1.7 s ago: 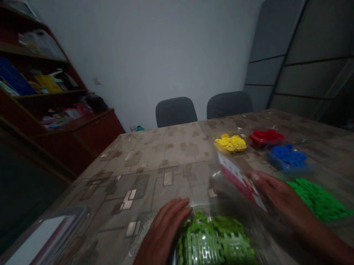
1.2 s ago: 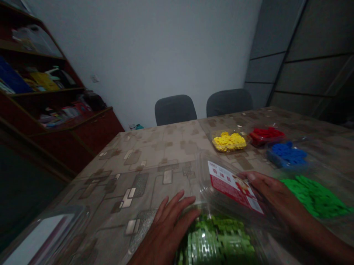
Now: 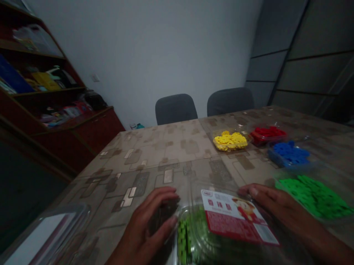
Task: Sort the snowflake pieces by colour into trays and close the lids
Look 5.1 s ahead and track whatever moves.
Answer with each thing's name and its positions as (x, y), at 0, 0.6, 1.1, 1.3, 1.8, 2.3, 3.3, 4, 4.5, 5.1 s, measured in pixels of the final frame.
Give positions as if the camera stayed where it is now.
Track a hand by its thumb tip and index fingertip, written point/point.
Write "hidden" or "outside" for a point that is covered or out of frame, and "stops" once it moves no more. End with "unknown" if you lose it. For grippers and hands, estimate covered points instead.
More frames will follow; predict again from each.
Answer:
clear plastic lid with red and white label: (235, 221) (225, 234) (218, 237) (218, 236) (219, 236) (218, 235) (222, 237) (220, 235) (215, 234) (212, 235)
clear tray of light green pieces: (216, 240) (216, 240) (218, 243) (218, 243) (219, 243) (218, 242) (222, 244) (220, 243) (216, 239) (213, 238)
left hand: (176, 222)/(181, 205) (161, 218)/(171, 206) (180, 218)/(184, 209) (181, 220)/(184, 209) (177, 224)/(182, 209) (180, 223)/(181, 214) (180, 210)/(176, 225) (182, 216)/(183, 219) (184, 228)/(174, 213) (180, 231)/(170, 223)
right hand: (247, 185)/(237, 196) (247, 193)/(236, 198) (237, 198)/(227, 196) (235, 199)/(231, 214) (237, 192)/(226, 203) (235, 192)/(226, 202) (234, 193)/(224, 199) (233, 193)/(224, 196) (237, 194)/(225, 190) (240, 197)/(228, 199)

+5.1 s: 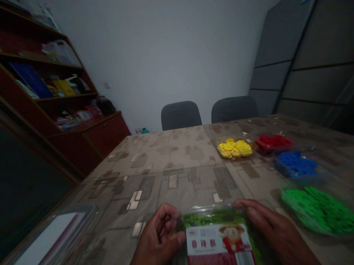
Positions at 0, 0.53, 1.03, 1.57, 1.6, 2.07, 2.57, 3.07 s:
clear plastic lid with red and white label: (218, 241) (217, 241) (217, 238) (216, 227) (216, 227) (216, 227) (221, 227) (199, 223)
clear tray of light green pieces: (218, 244) (216, 243) (218, 243) (217, 239) (218, 239) (217, 239) (222, 234) (214, 236)
left hand: (187, 235)/(176, 226) (185, 232)/(175, 226) (188, 228)/(176, 222) (188, 214)/(181, 206) (188, 214)/(181, 205) (185, 207)/(181, 202) unknown
right hand: (246, 204)/(233, 206) (256, 208)/(236, 204) (246, 206)/(239, 212) (235, 195)/(232, 205) (234, 194)/(232, 205) (239, 192)/(227, 194) (240, 197)/(232, 191) (241, 202)/(231, 192)

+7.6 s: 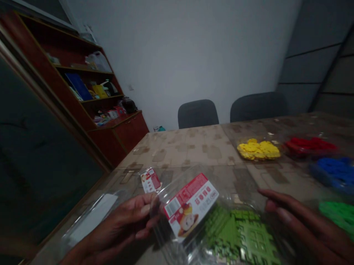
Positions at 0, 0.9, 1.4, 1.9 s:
clear plastic lid with pink and white label: (189, 211) (254, 194) (237, 228) (235, 228)
left hand: (153, 207)/(156, 212) (188, 205)/(184, 210) (201, 210)/(195, 201) (201, 219)/(195, 198)

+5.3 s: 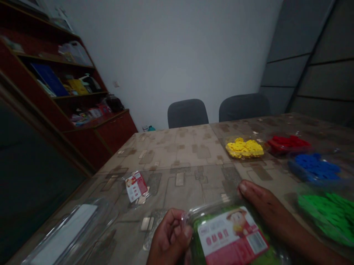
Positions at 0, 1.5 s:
left hand: (191, 225)/(188, 223) (189, 217)/(190, 215)
right hand: (237, 185)/(247, 202) (230, 183)/(238, 198)

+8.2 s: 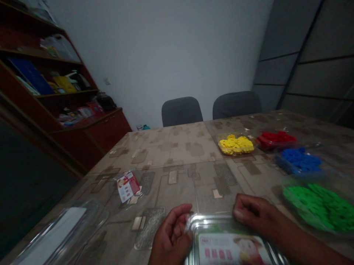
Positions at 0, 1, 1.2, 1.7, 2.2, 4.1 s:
clear tray of light green pieces: (232, 252) (228, 243) (226, 240) (229, 243) (233, 243) (223, 231)
clear plastic lid with pink and white label: (232, 247) (227, 237) (225, 234) (228, 237) (232, 237) (219, 219)
left hand: (194, 224)/(190, 211) (191, 218)/(187, 212) (191, 220)/(195, 217) (195, 228)/(203, 221) (210, 217)/(219, 218) unknown
right hand: (228, 208)/(243, 220) (235, 190)/(243, 207) (233, 190)/(242, 206) (230, 192)/(238, 208) (234, 191)/(235, 210) (233, 180)/(238, 193)

